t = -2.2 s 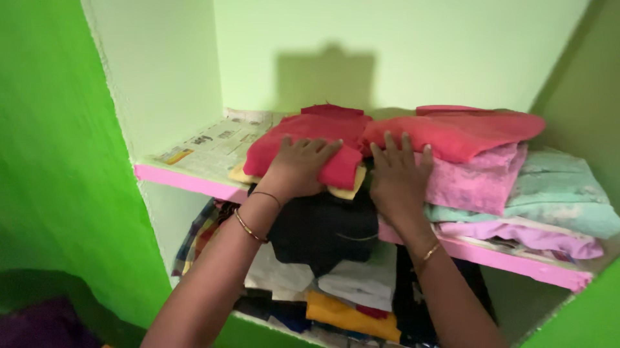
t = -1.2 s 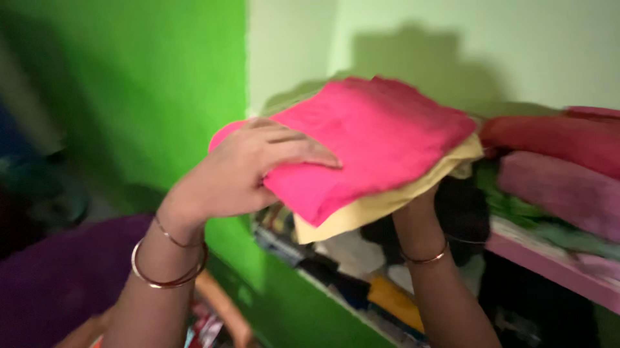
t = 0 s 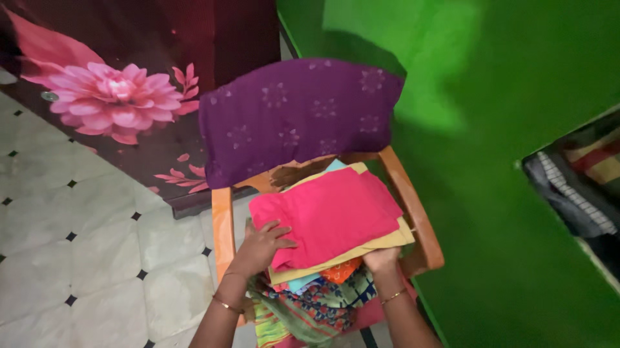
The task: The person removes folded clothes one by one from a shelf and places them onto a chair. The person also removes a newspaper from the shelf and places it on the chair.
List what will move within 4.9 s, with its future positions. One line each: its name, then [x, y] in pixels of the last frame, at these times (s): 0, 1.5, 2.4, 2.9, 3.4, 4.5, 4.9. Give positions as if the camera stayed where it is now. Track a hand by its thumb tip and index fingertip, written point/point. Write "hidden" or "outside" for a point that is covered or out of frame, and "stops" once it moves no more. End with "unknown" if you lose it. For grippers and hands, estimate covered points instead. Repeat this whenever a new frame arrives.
pink and yellow folded clothes: [331, 218] hidden hidden hidden hidden [284, 216] [284, 216]

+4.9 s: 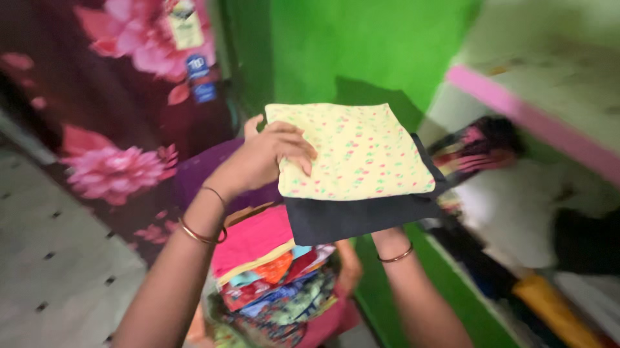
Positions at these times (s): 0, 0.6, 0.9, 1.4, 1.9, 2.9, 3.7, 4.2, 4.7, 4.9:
yellow floral and black folded clothes: [354, 174] [273, 235] [277, 236] [264, 222] [255, 222] stops
coral red folded cloth: outside outside outside outside outside outside hidden outside [317, 179] [285, 194]
left hand: [285, 165]/[307, 171] [231, 254]/[241, 254] [273, 267]/[268, 241] [279, 248]/[271, 224] [424, 158]/[432, 109] unknown
right hand: [379, 172]/[359, 159] [309, 235]/[299, 229] [315, 241]/[304, 237] [294, 220]/[316, 207] [434, 157]/[488, 116] unknown

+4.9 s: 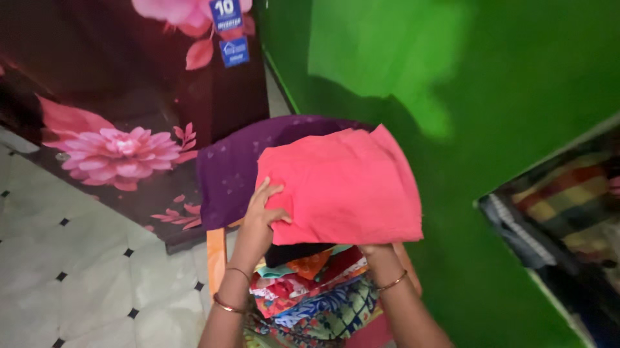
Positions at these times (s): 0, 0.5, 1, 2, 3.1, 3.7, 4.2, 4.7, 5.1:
coral red folded cloth: [341, 189] [316, 212] [295, 169] stops
light pink patterned cloth: hidden hidden hidden hidden hidden [324, 197] [309, 211] [290, 255] [290, 255]
left hand: [267, 225]/[284, 222] [277, 237]/[288, 221] [547, 216]/[563, 159] unknown
right hand: [384, 197]/[359, 184] [396, 224]/[374, 215] [565, 225]/outside unknown

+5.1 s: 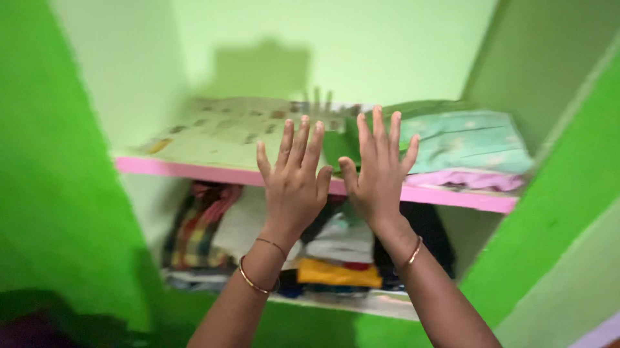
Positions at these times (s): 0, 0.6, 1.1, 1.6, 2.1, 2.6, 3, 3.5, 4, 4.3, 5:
bright green folded cloth: [341, 147] [351, 125] [272, 159] outside outside outside stops
mint green and lilac folded clothes: [460, 150] [460, 150] [460, 150] [460, 150] [460, 150] [460, 150] [460, 150] [460, 150] [484, 104] [488, 133] [488, 128]
left hand: [329, 167]/[317, 125] [335, 136]/[329, 120] [223, 176]/[228, 165] outside outside outside [220, 185]/[190, 149] [466, 152]/[457, 104] [459, 74]/[445, 78] [505, 175]/[514, 126] [494, 143]/[497, 120]
right hand: [339, 155]/[363, 116] [411, 138]/[419, 118] [312, 152]/[294, 145] [85, 342]/[91, 321] outside outside/[27, 311] [231, 189]/[238, 140] [469, 120]/[487, 81] [597, 131]/[575, 118] [579, 161]/[548, 154] [537, 176]/[518, 166]

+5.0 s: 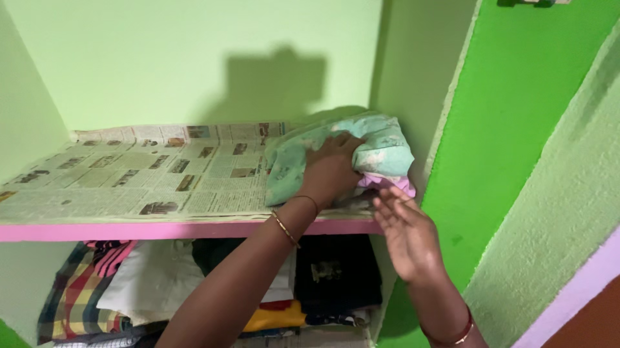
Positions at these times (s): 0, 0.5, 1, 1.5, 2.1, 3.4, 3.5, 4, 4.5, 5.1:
mint green and lilac folded clothes: [344, 159] [340, 141] [310, 113] outside outside outside outside hidden hidden hidden
small flat packet: hidden hidden hidden hidden hidden hidden hidden hidden [332, 193] [339, 132]
left hand: [362, 168]/[363, 143] [335, 144]/[342, 119] [285, 140]/[306, 109] outside outside outside outside [204, 227]/[185, 171] [321, 214]/[313, 192] [332, 144]/[336, 123]
right hand: [399, 201]/[391, 186] [381, 164]/[364, 159] [369, 109]/[324, 88] [145, 220]/[97, 194] outside outside outside [233, 209]/[237, 153] [331, 208]/[337, 184] [339, 138]/[342, 129]

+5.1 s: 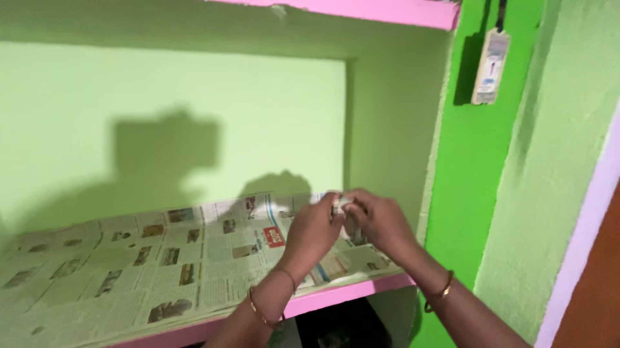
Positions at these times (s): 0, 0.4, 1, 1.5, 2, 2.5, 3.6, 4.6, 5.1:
small flat packet: [344, 206] [429, 53] outside hidden hidden hidden hidden hidden hidden
newspaper sheet: [121, 276] [121, 276] [121, 276] [121, 276] [121, 276] [121, 276] outside outside outside
newspaper sheet: [300, 237] [300, 237] [300, 237] [300, 237] [300, 237] [300, 237] [313, 255] [317, 292] outside
left hand: [340, 217]/[338, 198] [387, 50]/[400, 37] outside outside outside [332, 88]/[326, 89] outside unknown
right hand: [347, 211]/[345, 203] [440, 57]/[445, 52] outside outside outside/[384, 20] unknown

